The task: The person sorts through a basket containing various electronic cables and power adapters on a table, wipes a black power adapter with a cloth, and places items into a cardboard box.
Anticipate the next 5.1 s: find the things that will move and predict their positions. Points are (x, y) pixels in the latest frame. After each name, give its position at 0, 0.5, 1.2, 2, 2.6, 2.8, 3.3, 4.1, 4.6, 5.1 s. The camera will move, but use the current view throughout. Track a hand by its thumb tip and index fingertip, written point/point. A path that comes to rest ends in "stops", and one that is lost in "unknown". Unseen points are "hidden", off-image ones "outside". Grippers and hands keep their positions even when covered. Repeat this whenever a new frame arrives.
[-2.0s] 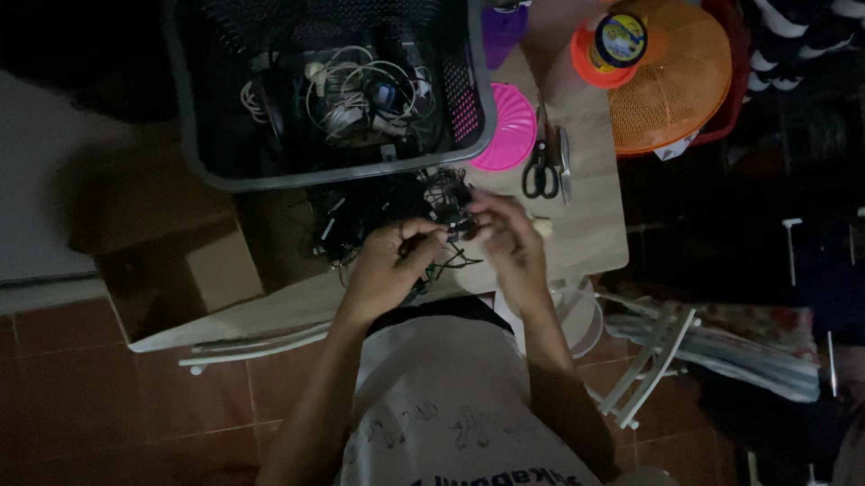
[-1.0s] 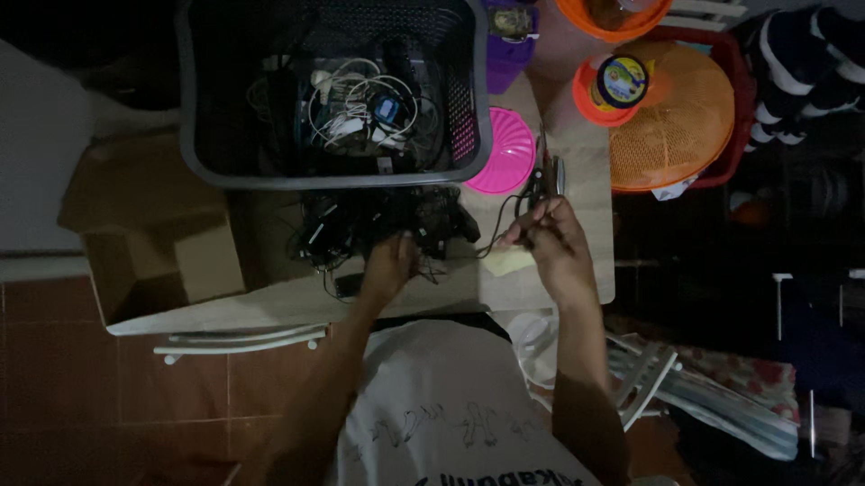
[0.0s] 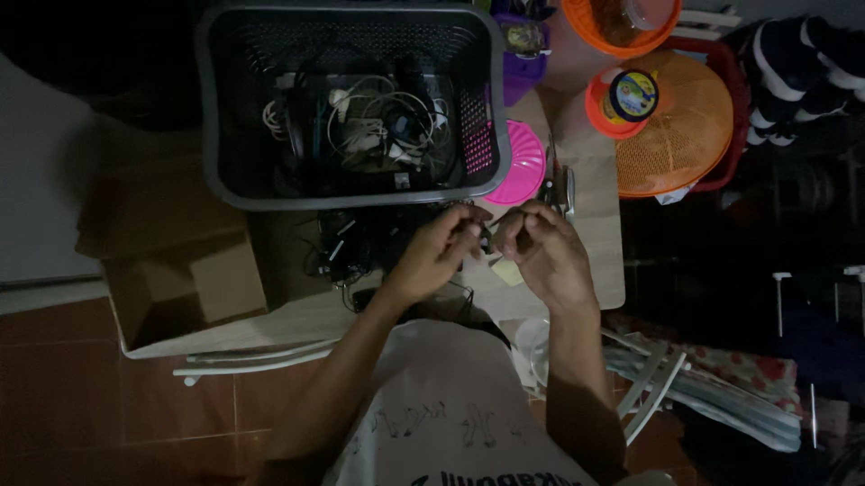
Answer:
black power adapter with cable: (487, 239) (470, 216) (464, 208) (525, 213) (507, 190) (496, 191) (501, 183) (455, 205) (468, 196) (489, 183)
left hand: (473, 230)/(480, 216) (441, 188)/(465, 161) (443, 154)/(484, 164) (458, 240)/(458, 239) (479, 164)/(483, 171) (483, 164)/(495, 165) (484, 163)/(521, 153) (415, 127)/(441, 154) (454, 144)/(473, 169) (491, 167)/(499, 152)
right hand: (537, 220)/(518, 235) (508, 232)/(492, 234) (473, 222)/(467, 199) (561, 189)/(567, 183) (515, 198)/(516, 194) (503, 200)/(505, 195) (504, 203)/(501, 190) (513, 207)/(488, 226) (471, 213)/(477, 183) (486, 200)/(481, 190)

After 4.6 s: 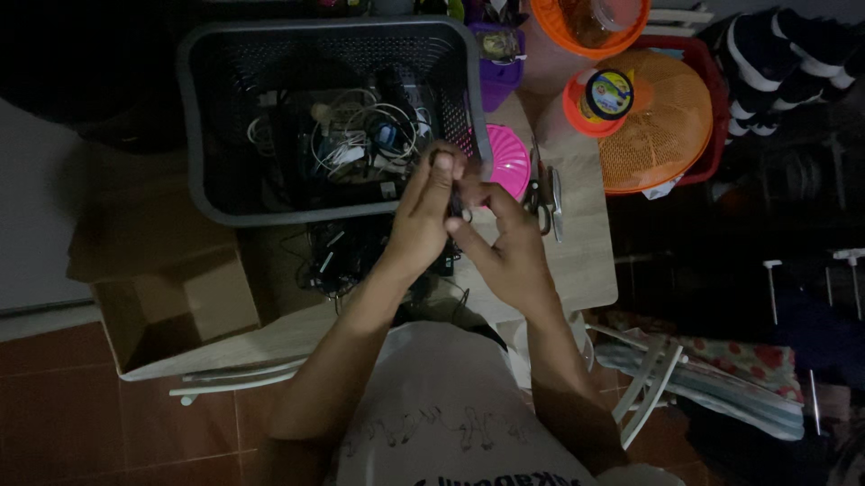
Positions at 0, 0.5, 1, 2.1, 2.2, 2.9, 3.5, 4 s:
black power adapter with cable: (456, 203) (476, 189) (515, 196) (477, 205) (475, 205) (529, 195) (491, 206) (485, 212)
left hand: (439, 152)/(459, 176) (477, 174)/(485, 159) (465, 204)/(472, 190) (478, 207)/(483, 191) (477, 205)/(484, 196) (455, 206)/(467, 207) (484, 209)/(485, 200) (487, 217)/(488, 175)
right hand: (459, 219)/(463, 190) (474, 206)/(468, 196) (527, 195)/(522, 194) (476, 214)/(468, 216) (475, 218)/(465, 215) (532, 197)/(516, 197) (490, 208)/(481, 219) (485, 219)/(472, 232)

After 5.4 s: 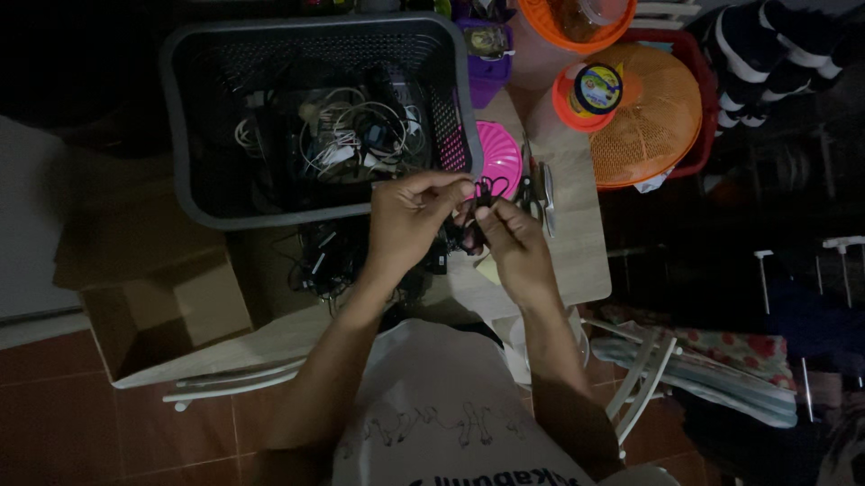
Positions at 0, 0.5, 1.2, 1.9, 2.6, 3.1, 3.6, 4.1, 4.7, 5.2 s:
black power adapter with cable: (484, 203) (483, 199) (470, 208) (539, 195) (489, 199) (490, 202) (476, 211) (568, 191) (510, 197) (498, 197)
left hand: (466, 188)/(469, 177) (471, 187)/(470, 176) (469, 203)/(485, 172) (464, 248)/(472, 249) (465, 188)/(470, 180) (479, 205)/(488, 180) (476, 208)/(486, 183) (450, 245)/(457, 249) (463, 197)/(473, 192) (479, 196)/(482, 188)
right hand: (479, 208)/(465, 217) (472, 208)/(462, 223) (472, 219)/(454, 233) (558, 182)/(534, 195) (485, 209)/(474, 210) (485, 213)/(465, 225) (473, 225)/(469, 251) (581, 180)/(557, 193) (500, 204)/(488, 206) (492, 207)/(478, 197)

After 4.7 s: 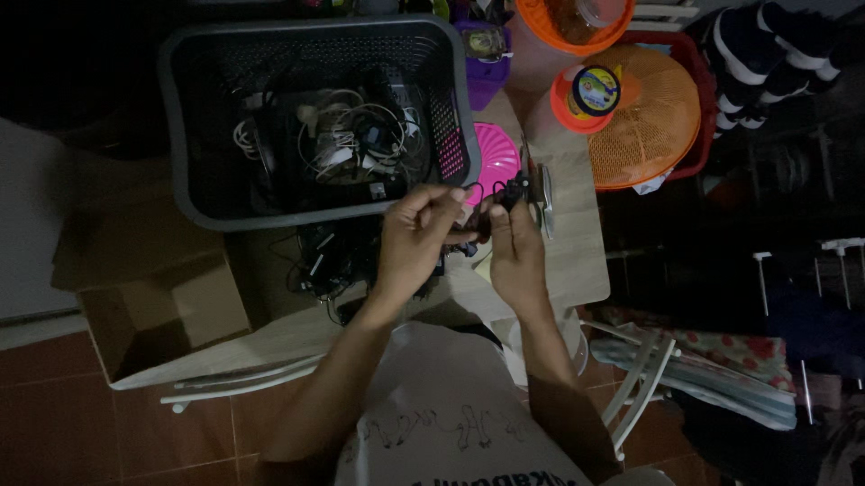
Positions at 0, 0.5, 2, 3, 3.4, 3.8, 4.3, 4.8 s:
black power adapter with cable: (506, 198) (493, 198) (485, 205) (474, 212) (472, 223) (470, 228) (572, 186) (513, 198)
left hand: (459, 199)/(469, 193) (475, 198)/(478, 189) (468, 215)/(474, 202) (466, 195)/(484, 164) (480, 202)/(498, 193) (476, 187)/(496, 185) (463, 243)/(474, 249) (470, 202)/(477, 200)
right hand: (496, 205)/(484, 207) (487, 209)/(473, 198) (478, 219)/(459, 225) (470, 232)/(461, 251) (469, 233)/(460, 250) (468, 227)/(451, 235) (589, 174)/(561, 191) (506, 207)/(489, 208)

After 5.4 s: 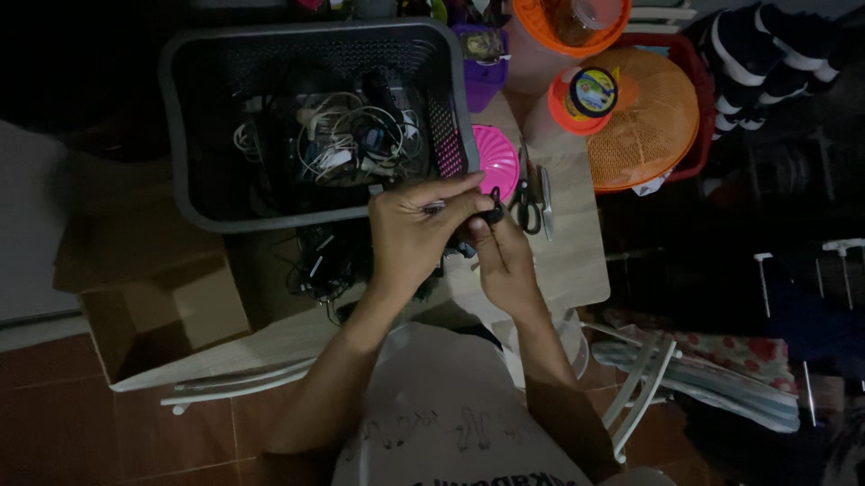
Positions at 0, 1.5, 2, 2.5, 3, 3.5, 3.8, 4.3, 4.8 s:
black power adapter with cable: (488, 213) (495, 215) (435, 189) (458, 174) (461, 166) (457, 163) (441, 184) (415, 279) (417, 306)
left hand: (480, 196)/(479, 174) (405, 208)/(405, 205) (422, 197)/(456, 193) (454, 177)/(480, 163) (455, 166)/(469, 153) (467, 181)/(463, 159) (437, 185)/(447, 160) (407, 242)/(434, 274) (449, 294)/(451, 315)
right hand: (477, 220)/(465, 214) (512, 190)/(493, 210) (540, 198)/(517, 209) (498, 205)/(480, 213) (487, 213)/(467, 222) (478, 218)/(467, 234) (473, 230)/(467, 247) (469, 275)/(471, 270) (455, 302)/(464, 295)

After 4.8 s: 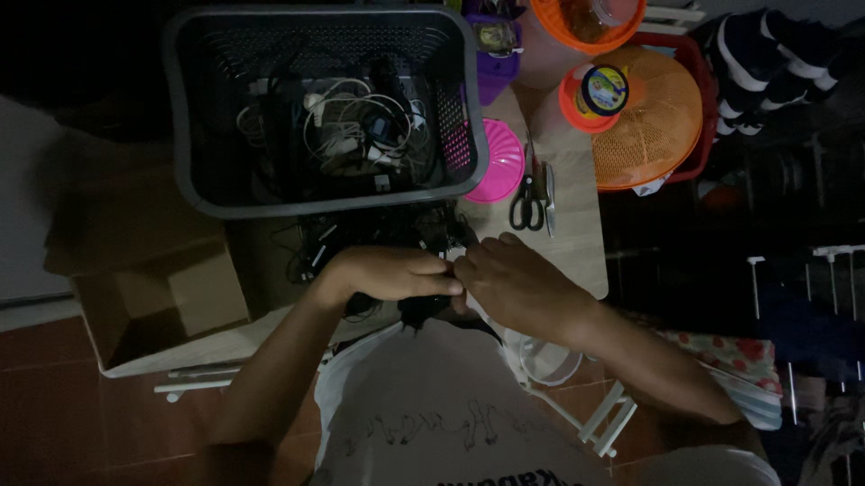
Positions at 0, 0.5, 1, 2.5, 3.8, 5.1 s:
black power adapter with cable: (426, 300) (457, 257) (461, 221) outside outside (588, 13)
small clear plastic cup: (612, 9) (612, 9) (612, 9) outside outside outside
left hand: (459, 288)/(458, 309) (458, 279)/(445, 279) (470, 242)/(466, 256) outside outside outside
right hand: (465, 296)/(474, 289) (481, 265)/(466, 241) (467, 207)/(472, 210) outside outside outside

